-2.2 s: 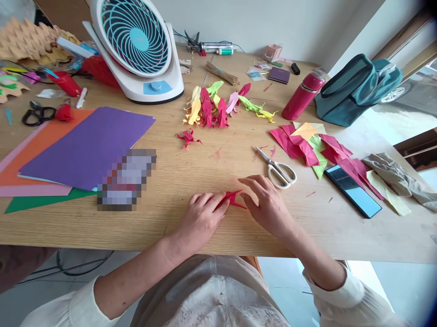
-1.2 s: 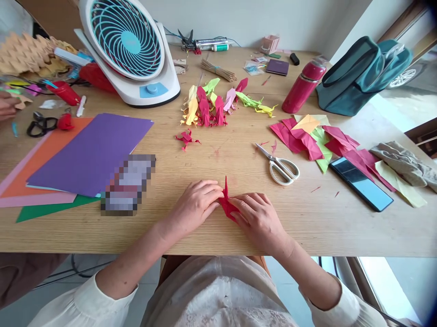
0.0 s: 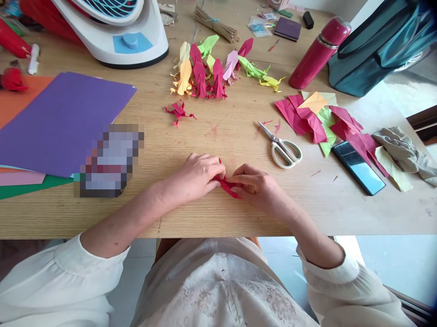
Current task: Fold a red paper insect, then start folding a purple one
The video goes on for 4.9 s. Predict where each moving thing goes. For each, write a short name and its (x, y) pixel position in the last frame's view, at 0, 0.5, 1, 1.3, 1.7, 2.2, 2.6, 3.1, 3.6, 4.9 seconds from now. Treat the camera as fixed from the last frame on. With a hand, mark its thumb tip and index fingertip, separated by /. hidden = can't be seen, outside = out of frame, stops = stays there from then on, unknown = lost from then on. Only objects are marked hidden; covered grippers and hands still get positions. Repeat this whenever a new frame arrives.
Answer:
left hand: (219, 179)/(220, 182) (218, 178)/(218, 181) (213, 175)/(216, 181) (210, 174)/(212, 178) (215, 176)/(217, 181) (216, 179)/(217, 184) (220, 180)/(218, 185) (220, 180)/(219, 183) (214, 185)/(219, 187) (213, 205)/(227, 190)

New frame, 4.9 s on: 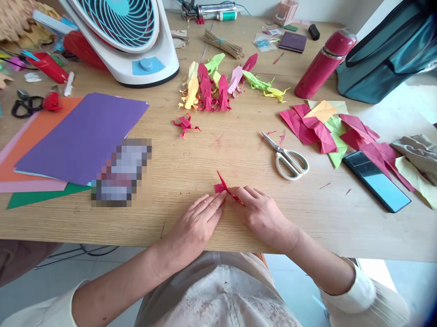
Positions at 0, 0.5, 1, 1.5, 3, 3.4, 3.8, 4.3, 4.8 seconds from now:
partly folded red paper insect: (228, 191) (231, 196) (233, 198) (235, 199) (234, 169) stops
left hand: (214, 217)/(229, 202) (232, 215)/(227, 192) (242, 224)/(230, 193) (239, 225)/(231, 190) (233, 160)/(226, 142) (237, 161)/(229, 152) (236, 164)/(232, 167) stops
right hand: (237, 206)/(226, 200) (240, 202)/(230, 198) (241, 199)/(231, 199) (243, 194)/(235, 197) (234, 169)/(237, 172) (233, 166)/(234, 171) (232, 167)/(236, 172) (231, 170)/(237, 173) (231, 170)/(235, 175)

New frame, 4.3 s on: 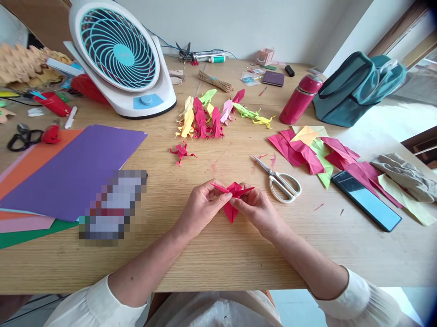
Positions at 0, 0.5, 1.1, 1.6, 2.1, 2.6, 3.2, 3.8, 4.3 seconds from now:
partly folded red paper insect: (233, 200) (231, 201) (232, 200) (233, 201) (231, 202) (233, 200) (232, 201) (233, 212) (232, 213)
left hand: (234, 193)/(230, 196) (234, 192)/(228, 196) (228, 189)/(223, 191) (230, 195)/(221, 197) (225, 192)/(213, 201) (229, 196)/(220, 199) (229, 194)/(224, 198) (230, 196)/(226, 196) (228, 198)/(224, 200)
right hand: (227, 201)/(233, 202) (227, 200)/(231, 204) (227, 201)/(233, 203) (228, 201)/(236, 203) (227, 203)/(238, 206) (228, 199)/(236, 202) (227, 201)/(236, 204) (232, 208)/(234, 211) (228, 210)/(231, 212)

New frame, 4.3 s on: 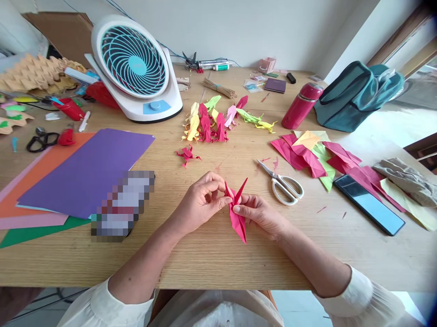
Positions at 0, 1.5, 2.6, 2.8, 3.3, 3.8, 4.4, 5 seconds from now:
partly folded red paper insect: (237, 213) (242, 206) (235, 197) (236, 196) (239, 198) (239, 200) (242, 210) (243, 213)
left hand: (233, 198)/(229, 200) (233, 198)/(229, 200) (236, 190)/(226, 194) (236, 190)/(230, 195) (238, 190)/(228, 196) (238, 192)/(231, 181) (239, 205)/(237, 204) (241, 210)/(238, 210)
right hand: (233, 209)/(235, 212) (239, 202)/(239, 204) (234, 198)/(237, 201) (236, 198)/(238, 199) (238, 194)/(241, 196) (238, 196)/(235, 195) (241, 206)/(231, 196) (241, 210)/(233, 205)

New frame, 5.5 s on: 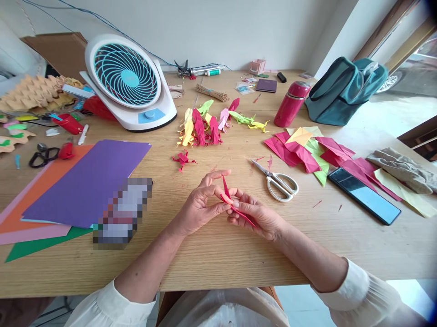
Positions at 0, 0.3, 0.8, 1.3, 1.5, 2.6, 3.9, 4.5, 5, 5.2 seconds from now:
partly folded red paper insect: (235, 208) (235, 195) (231, 199) (232, 197) (232, 198) (230, 197) (232, 197) (232, 197) (227, 207) (226, 208)
left hand: (233, 206)/(229, 207) (232, 202)/(225, 183) (230, 195)/(225, 198) (232, 194)/(228, 196) (233, 196)/(227, 198) (229, 196)/(220, 204) (224, 193)/(220, 198) (208, 178)/(212, 183) (223, 203)/(225, 201) (227, 209)/(226, 207)
right hand: (231, 204)/(227, 197) (234, 196)/(237, 192) (230, 199)/(234, 199) (233, 195)/(236, 198) (233, 196)/(236, 197) (232, 195)/(233, 197) (232, 200)/(236, 204) (231, 200)/(237, 205) (221, 213)/(229, 212) (220, 216)/(228, 217)

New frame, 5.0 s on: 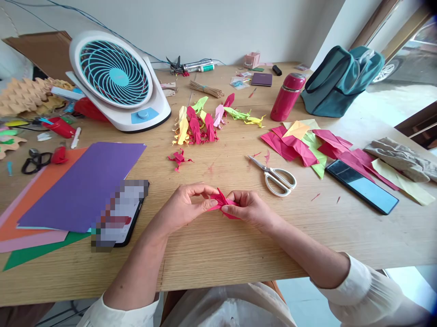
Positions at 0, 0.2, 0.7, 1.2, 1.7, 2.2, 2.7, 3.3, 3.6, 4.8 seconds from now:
partly folded red paper insect: (225, 204) (223, 206) (223, 205) (223, 205) (217, 210) (228, 203) (217, 194) (223, 197) (226, 197) (225, 201)
left hand: (220, 201)/(222, 199) (224, 207)/(223, 205) (224, 202)/(221, 205) (220, 194)/(222, 188) (209, 184)/(213, 176) (233, 210)/(237, 204) (222, 190)/(220, 188) (227, 191)/(226, 187) (228, 191)/(225, 182) (232, 193)/(230, 192)
right hand: (219, 211)/(227, 210) (218, 214)/(226, 215) (217, 214)/(224, 214) (219, 210)/(224, 215) (217, 214)/(223, 217) (231, 200)/(226, 217) (226, 195)/(218, 207) (227, 193)/(230, 193) (229, 192)/(234, 194) (228, 193)/(233, 198)

